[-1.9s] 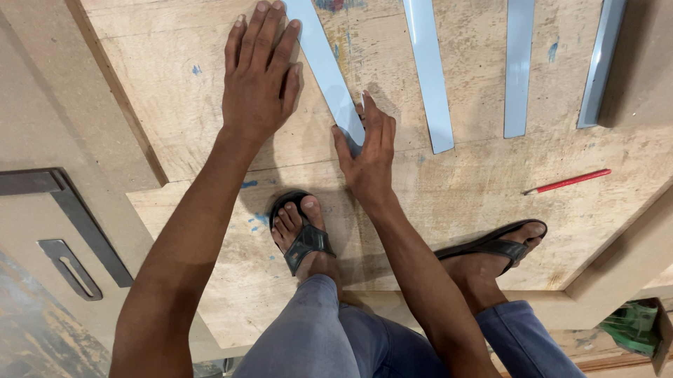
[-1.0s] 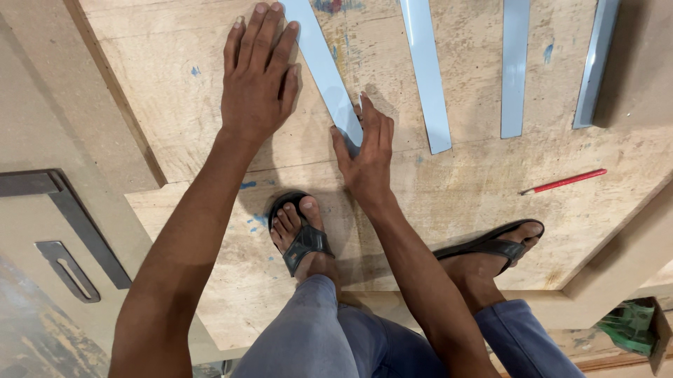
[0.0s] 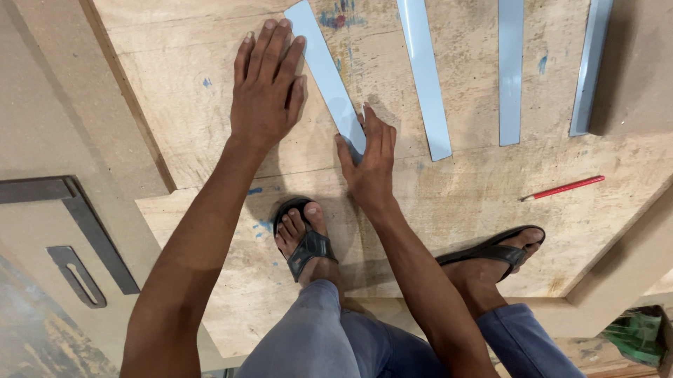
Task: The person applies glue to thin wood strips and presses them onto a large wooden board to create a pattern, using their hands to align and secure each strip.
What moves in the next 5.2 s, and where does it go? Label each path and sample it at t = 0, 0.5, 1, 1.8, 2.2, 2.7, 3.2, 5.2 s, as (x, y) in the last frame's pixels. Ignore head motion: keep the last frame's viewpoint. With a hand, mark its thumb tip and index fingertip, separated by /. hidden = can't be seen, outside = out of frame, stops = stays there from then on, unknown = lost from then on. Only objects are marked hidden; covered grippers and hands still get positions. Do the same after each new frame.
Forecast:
light blue laminate strip: (328, 80) (330, 85) (339, 99) (341, 100) (340, 98) (340, 98) (340, 99) (334, 96)
right hand: (337, 138)/(366, 105) (341, 139)/(368, 108) (405, 129)/(413, 110) (368, 164)/(399, 136) stops

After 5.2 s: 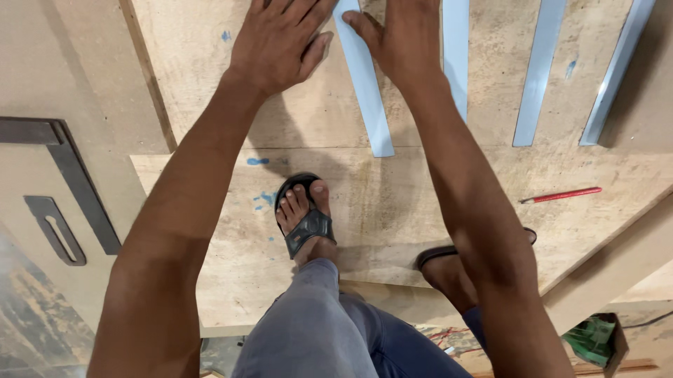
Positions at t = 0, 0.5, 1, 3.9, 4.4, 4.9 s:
left hand: (322, 36)/outside (309, 36)/(309, 22) (310, 31)/(303, 33) (315, 33)/(306, 29) (313, 32)/(298, 45) (327, 53)/(326, 22)

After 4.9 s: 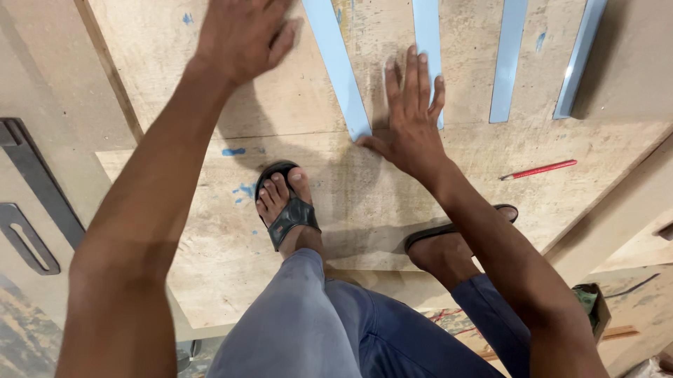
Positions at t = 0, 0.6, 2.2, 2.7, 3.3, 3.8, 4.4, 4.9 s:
light blue laminate strip: (335, 58) (344, 48) (345, 50) (344, 48) (336, 43) stops
left hand: (299, 31)/outside (354, 159)/(364, 128) (353, 161)/(363, 135) (351, 158)/(361, 134) (318, 65)/(319, 19) (312, 39)/outside (308, 42)/outside (309, 36)/outside
right hand: (359, 140)/(397, 63) (356, 116)/(393, 28) unknown

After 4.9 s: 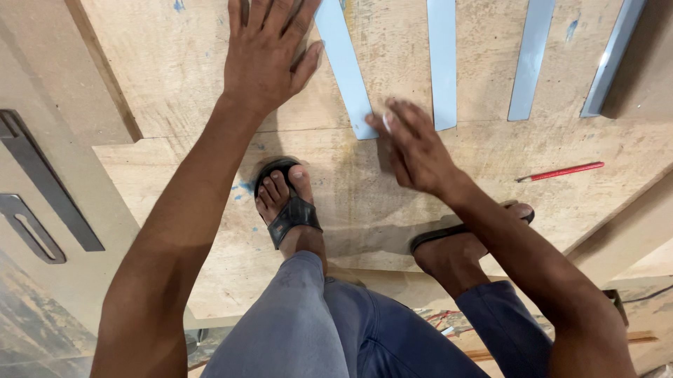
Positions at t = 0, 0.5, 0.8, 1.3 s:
left hand: (313, 45)/outside (308, 45)/outside (308, 55)/(314, 3) (298, 44)/(286, 12)
right hand: (385, 138)/(376, 115) (382, 153)/(380, 131) (382, 156)/(379, 136) (639, 43)/outside

